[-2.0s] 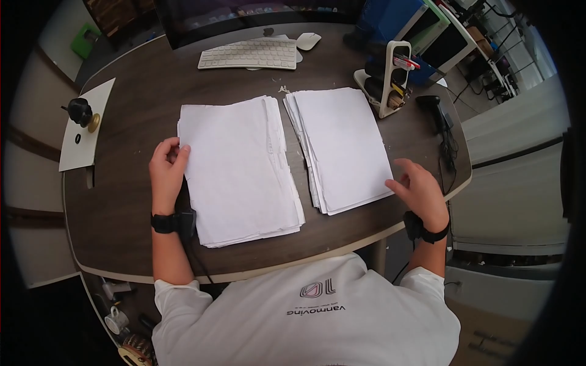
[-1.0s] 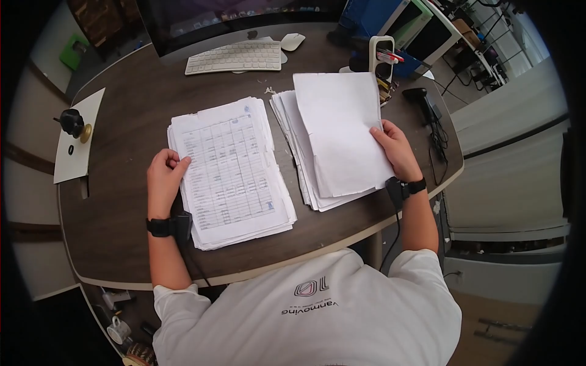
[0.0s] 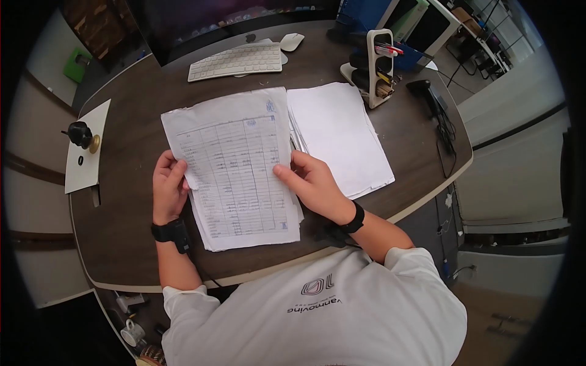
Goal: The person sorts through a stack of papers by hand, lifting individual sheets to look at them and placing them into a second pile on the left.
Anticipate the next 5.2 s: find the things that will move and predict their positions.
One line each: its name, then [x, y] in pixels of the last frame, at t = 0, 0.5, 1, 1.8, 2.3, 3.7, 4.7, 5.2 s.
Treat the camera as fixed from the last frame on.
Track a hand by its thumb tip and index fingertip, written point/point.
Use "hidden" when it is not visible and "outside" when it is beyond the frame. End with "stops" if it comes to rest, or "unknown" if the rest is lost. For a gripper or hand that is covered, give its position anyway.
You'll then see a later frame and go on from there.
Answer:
sheet with printed table: [236, 168] [353, 126] [340, 140] [340, 140] hidden hidden hidden hidden
blank white sheet: hidden [236, 175] [232, 173] [230, 175] [357, 119] [340, 136] hidden hidden
blank white sheet: hidden hidden hidden hidden [238, 174] [229, 170] [343, 138] [338, 143]
left hand: [181, 159]/[182, 155] [195, 164]/[183, 166] [187, 158]/[181, 159] [170, 187]/[180, 155] [189, 159]/[182, 162] [170, 155]/[171, 150] [193, 164]/[183, 167] [190, 162]/[184, 167]
right hand: [279, 172]/[279, 163] [380, 115]/[373, 118] [373, 128]/[381, 114] [270, 176]/[272, 146] [385, 119]/[377, 114] [284, 179]/[284, 160] [378, 122]/[374, 124] [365, 129]/[375, 115]

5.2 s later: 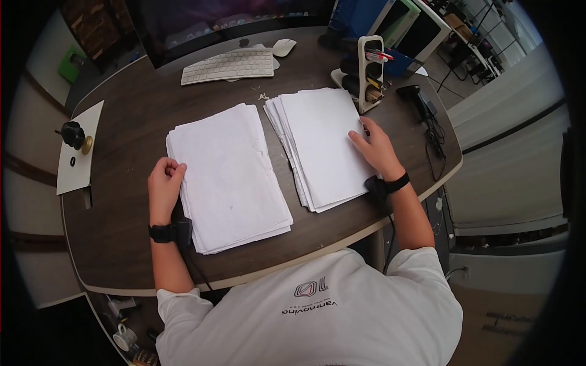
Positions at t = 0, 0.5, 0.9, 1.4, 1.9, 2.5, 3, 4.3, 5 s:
white sheet with small smudge: [229, 178] [227, 177] [218, 167] [217, 169] [326, 144] [326, 146] [319, 147] hidden hidden
sheet with short handwritten note: hidden hidden hidden hidden [232, 179] [223, 177] [216, 172] [332, 144] [328, 142]
left hand: [182, 164]/[176, 169] [177, 159]/[174, 161] [166, 156]/[164, 151] [164, 158]/[161, 151] [189, 166]/[178, 150] [177, 164]/[173, 150] [165, 161]/[163, 158] [182, 166]/[167, 160] [165, 160]/[167, 152]
right hand: [355, 133]/[364, 120] [347, 135]/[357, 115] [267, 165]/[275, 150] [251, 153]/[258, 140] [359, 115]/[354, 115] [350, 120]/[354, 115] [331, 129]/[338, 110] [363, 128]/[360, 129] [262, 172]/[259, 158]

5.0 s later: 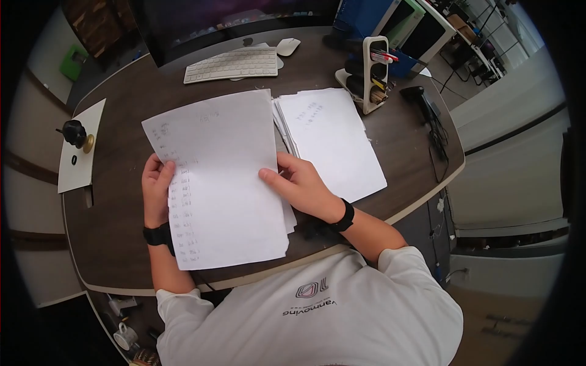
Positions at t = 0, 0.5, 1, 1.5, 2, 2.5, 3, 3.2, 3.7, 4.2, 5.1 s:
sheet with handwritten number column: [222, 179] [340, 144] [332, 148] [330, 148] [330, 148] [330, 148] hidden hidden hidden hidden hidden
sheet with orange writing: hidden [223, 178] [222, 177] [221, 176] [221, 175] [245, 165] [335, 144] [329, 149] [329, 146] [329, 146] hidden
sheet with yellow stains: hidden hidden hidden hidden hidden hidden [233, 178] [233, 178] [226, 175] [229, 172] [331, 148]
left hand: [167, 160]/[170, 152] [180, 163]/[171, 163] [177, 161]/[176, 165] [174, 159]/[177, 156] [176, 160]/[178, 156] [176, 159]/[177, 157] [181, 165]/[173, 167] [182, 165]/[174, 168] [176, 164]/[172, 167] [165, 157]/[167, 152] [185, 167]/[175, 172]
right hand: [266, 172]/[263, 159] [374, 128]/[372, 122] [361, 130]/[365, 120] [351, 132]/[364, 121] [338, 121]/[354, 103] [288, 157]/[285, 158] [363, 129]/[359, 130] [359, 133]/[357, 132] [315, 167]/[318, 149] [276, 170]/[275, 158] [365, 133]/[364, 128]

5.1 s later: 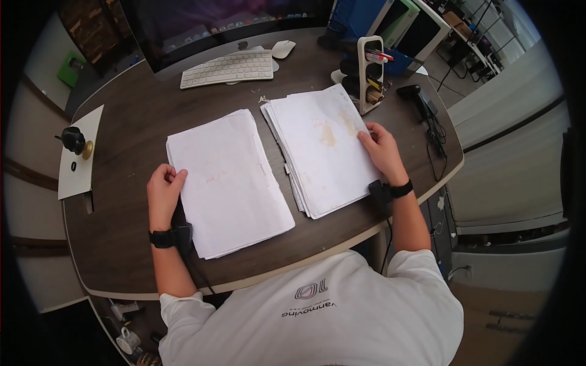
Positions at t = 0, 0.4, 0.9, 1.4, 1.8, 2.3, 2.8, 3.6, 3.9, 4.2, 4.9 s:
sheet with faint pink marks: [231, 181] [226, 181] [232, 169] [333, 146] [327, 151] [321, 149] [321, 149] hidden hidden hidden hidden
printed form with blue handwriting: hidden hidden hidden [230, 181] [230, 181] [230, 182] [224, 181] [288, 146] [336, 139] [332, 145] [323, 150]
left hand: [183, 171]/[174, 177] [175, 164]/[174, 165] [167, 164]/[170, 159] [183, 168]/[174, 167] [183, 170]/[174, 172] [181, 169]/[175, 172] [169, 162]/[169, 161] [172, 162]/[172, 163] [184, 169]/[175, 169] [182, 169]/[176, 173] [174, 161]/[173, 162]
right hand: [361, 134]/[361, 129] [331, 158]/[333, 144] [292, 186]/[288, 186] [375, 156]/[371, 150] [367, 156]/[366, 150] [361, 157]/[368, 143] [327, 180]/[325, 167] [356, 170]/[348, 167] [390, 166]/[384, 163] [384, 170]/[378, 168] [371, 173]/[374, 164]

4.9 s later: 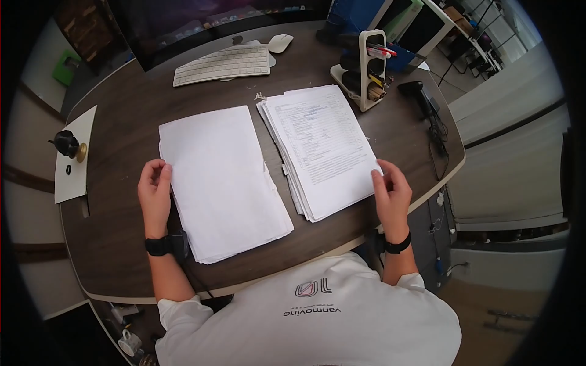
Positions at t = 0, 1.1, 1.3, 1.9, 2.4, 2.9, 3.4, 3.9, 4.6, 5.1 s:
blank white sheet: [223, 181] [323, 146] [337, 142] [324, 149] [324, 148] [324, 148] hidden hidden hidden hidden
worksheet with red lines and scribbles: hidden [226, 184] [226, 184] [226, 184] [212, 176] [275, 161] [323, 152] [324, 152] [324, 152] hidden
sheet with two handwritten columns: hidden hidden hidden hidden hidden [220, 191] [220, 191] [226, 186] [258, 155] [333, 141]
left hand: [167, 165]/[167, 165] [173, 168]/[167, 168] [179, 173]/[169, 174] [177, 172]/[171, 174] [153, 165]/[153, 160] [165, 166]/[164, 164] [178, 173]/[167, 173] [171, 168]/[167, 168] [160, 164]/[163, 163] [181, 173]/[167, 169]
right hand: [373, 175]/[376, 165] [384, 169]/[378, 165] [394, 164]/[389, 161] [382, 165]/[382, 161] [295, 215]/[293, 193] [339, 181]/[332, 176] [375, 169]/[377, 160] [371, 171]/[378, 161] [333, 185]/[327, 180] [386, 165]/[381, 161]

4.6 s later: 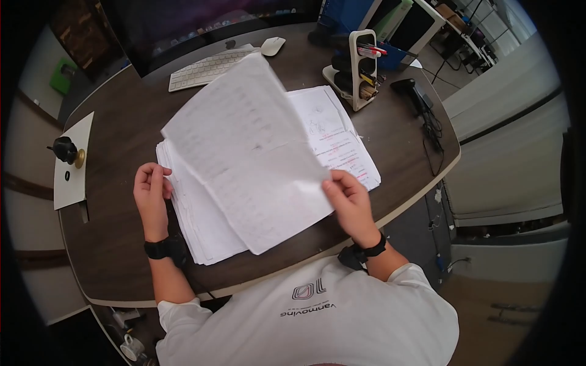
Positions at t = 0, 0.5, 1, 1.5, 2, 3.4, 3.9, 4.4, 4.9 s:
sheet with two handwritten columns: [252, 156] [326, 140] [316, 148] [316, 148] [316, 148] hidden hidden hidden hidden
sheet with red drawing: hidden [224, 185] [224, 185] [224, 185] [223, 186] [320, 150] [318, 148] hidden hidden
creased sheet with faint pink marks: hidden hidden hidden hidden hidden [219, 186] [210, 176] [272, 141] [322, 147]
left hand: [157, 167]/[160, 166] [178, 176]/[165, 172] [180, 178]/[168, 180] [178, 176]/[168, 184] [176, 174]/[168, 182] [167, 173]/[164, 170] [149, 166]/[151, 161] [173, 171]/[164, 168] [177, 177]/[165, 178]
right hand: [326, 182]/[321, 178] [379, 162]/[375, 158] [362, 169]/[367, 157] [263, 209]/[277, 197] [278, 209]/[287, 202] [369, 170]/[374, 160] [280, 223]/[280, 200] [343, 180]/[335, 176] [374, 168]/[370, 165]

